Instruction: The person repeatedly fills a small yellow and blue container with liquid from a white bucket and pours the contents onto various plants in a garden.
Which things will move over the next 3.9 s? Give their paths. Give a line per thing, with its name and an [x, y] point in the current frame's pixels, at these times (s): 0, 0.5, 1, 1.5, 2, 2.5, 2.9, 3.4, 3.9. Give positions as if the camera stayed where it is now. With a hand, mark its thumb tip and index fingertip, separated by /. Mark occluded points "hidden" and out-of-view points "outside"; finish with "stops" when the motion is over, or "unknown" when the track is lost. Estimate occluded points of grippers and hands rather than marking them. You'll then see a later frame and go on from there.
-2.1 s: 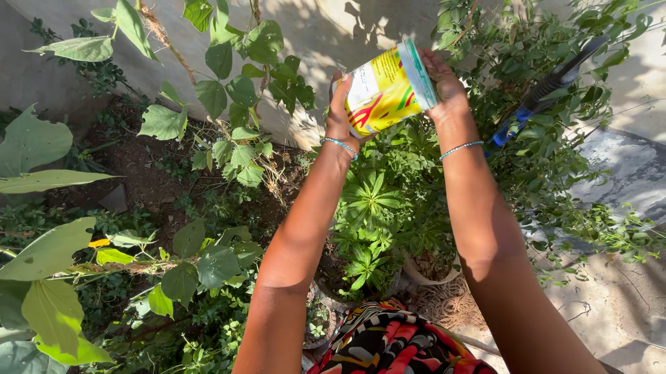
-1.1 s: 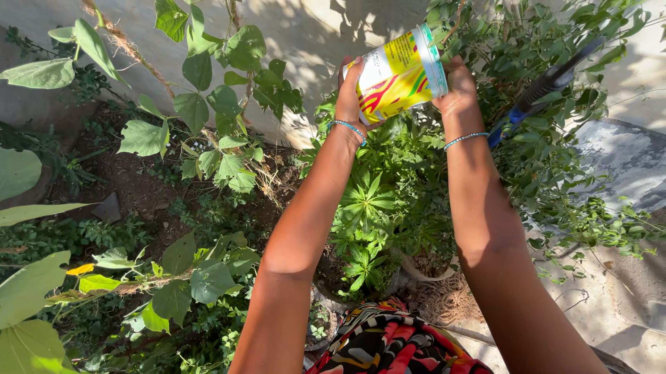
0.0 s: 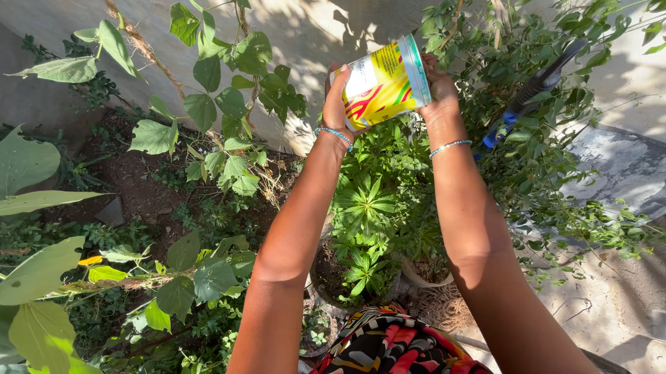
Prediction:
small yellow container with blue-green rim: [381, 83] [364, 82] [357, 84] [353, 84] [356, 82] [352, 80] [349, 79] [336, 67] [307, 75]
left hand: [345, 68]/[338, 64] [324, 66]/[320, 61] [320, 64]/[315, 62] [318, 61]/[314, 59] [319, 58]/[313, 55] [315, 59]/[311, 52] [314, 58]/[307, 53] [300, 45]/[290, 41] [261, 63]/[259, 54]
right hand: [428, 61]/[424, 57] [416, 65]/[406, 54] [409, 66]/[397, 59] [401, 71]/[394, 63] [400, 70]/[394, 62] [399, 70]/[391, 59] [394, 68]/[390, 59] [377, 45]/[369, 40] [347, 58]/[339, 48]

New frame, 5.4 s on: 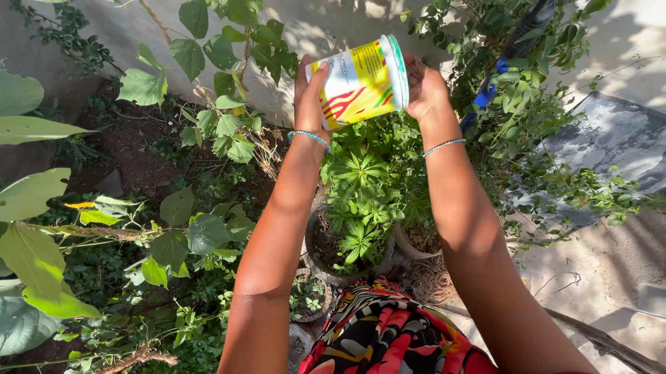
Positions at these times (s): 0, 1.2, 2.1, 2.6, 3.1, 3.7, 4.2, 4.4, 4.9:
small yellow container with blue-green rim: [359, 83] [370, 74] [306, 110] [294, 222] outside outside outside outside outside
left hand: [322, 65]/[308, 54] [349, 51]/[322, 32] [270, 115]/[252, 115] [261, 260]/[253, 247] outside outside outside outside outside
right hand: [417, 60]/[404, 57] [399, 63]/[383, 58] [393, 42]/[388, 42] [324, 159]/[314, 157] outside outside outside outside outside

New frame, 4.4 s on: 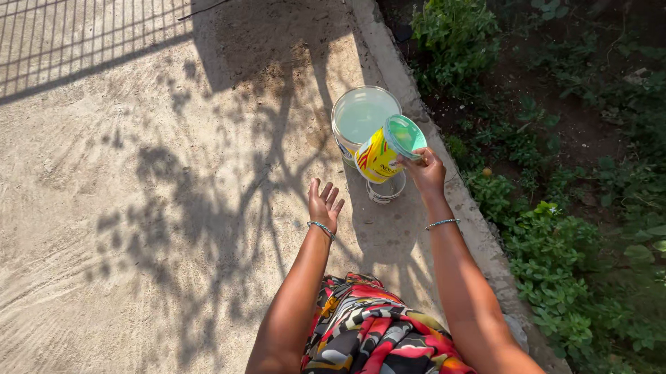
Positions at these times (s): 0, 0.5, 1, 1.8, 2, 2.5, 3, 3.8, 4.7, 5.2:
small yellow container with blue-green rim: [389, 150] [405, 105] [372, 86] [367, 78] [367, 58] [385, 42] [391, 248] outside outside outside
left hand: [313, 181]/[316, 179] [318, 110]/[323, 110] [311, 60]/[316, 65] [299, 51]/[307, 59] [302, 42]/[311, 49] [359, 16]/[378, 34] [400, 187]/[414, 252] outside outside outside
right hand: [398, 156]/[409, 155] [406, 118]/[415, 116] [376, 81]/[386, 89] [362, 82]/[372, 84] [362, 70]/[371, 69] [382, 63]/[392, 50] [360, 275]/[377, 285] outside outside unknown

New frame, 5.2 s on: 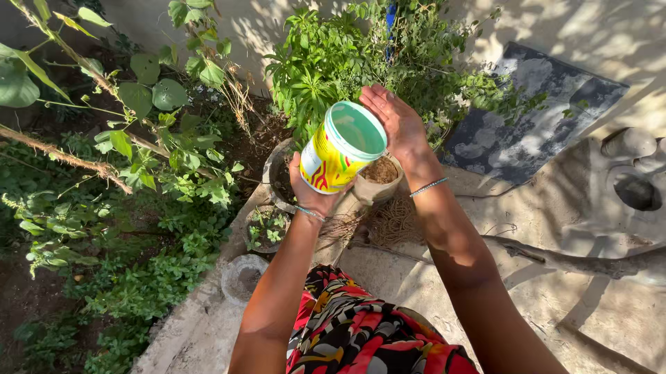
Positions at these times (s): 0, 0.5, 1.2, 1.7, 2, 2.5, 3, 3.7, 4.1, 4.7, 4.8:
small yellow container with blue-green rim: [342, 148] [325, 105] [299, 87] [217, 77] [196, 67] [183, 48] [209, 24] [227, 8] [248, 17] [236, 9] [239, 13]
left hand: [295, 152]/[328, 138] [283, 93]/[306, 93] [254, 72]/[286, 74] [164, 70]/[199, 67] [139, 62]/[177, 62] [126, 45]/[166, 43] [152, 15]/[191, 17] [170, 4]/[201, 4] outside/[202, 3] [181, 4]/[206, 4] [187, 3]/[203, 5]
right hand: [394, 94]/[376, 88] [369, 86]/[361, 75] [373, 71]/[366, 61] [278, 49]/[272, 37] [258, 44]/[251, 31] [245, 24]/[236, 13] [273, 11]/outside outside [303, 4]/outside outside outside

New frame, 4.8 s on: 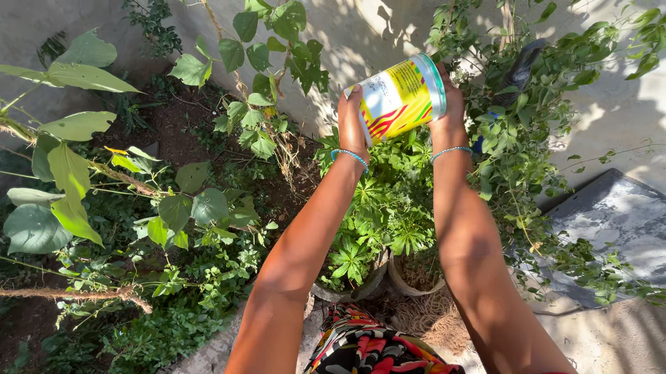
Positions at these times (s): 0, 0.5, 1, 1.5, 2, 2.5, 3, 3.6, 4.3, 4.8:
small yellow container with blue-green rim: [399, 98] [392, 115] [402, 142] [515, 211] [646, 133] outside [476, 231] outside outside outside
left hand: [355, 87]/[358, 82] [344, 110]/[370, 107] [346, 144]/[381, 135] [443, 177]/[469, 182] [511, 143]/[516, 134] [495, 105]/[505, 103] [407, 262]/[398, 244] outside outside outside
right hand: [440, 75]/[435, 64] [447, 81]/[442, 66] [450, 140]/[450, 109] [537, 228]/[538, 212] [579, 151]/[571, 139] [595, 89]/[597, 88] [473, 241]/[479, 232] outside outside outside

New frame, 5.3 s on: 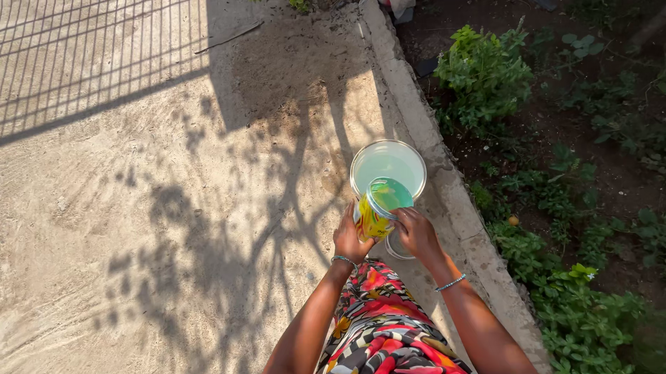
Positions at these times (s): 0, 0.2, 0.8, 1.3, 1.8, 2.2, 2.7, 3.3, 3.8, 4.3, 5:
small yellow container with blue-green rim: [381, 209] [377, 186] [368, 156] [390, 146] [397, 138] [396, 342] outside outside outside hidden hidden
left hand: [378, 240]/[350, 199] [368, 218]/[346, 177] [354, 161]/[343, 129] [347, 151]/[334, 128] [347, 134]/[350, 132] [390, 265]/[418, 324] outside outside outside unknown
right hand: [396, 222]/[392, 211] [395, 189]/[395, 179] [384, 152]/[383, 155] [394, 145]/[398, 147] [399, 157]/[405, 150] outside outside unknown

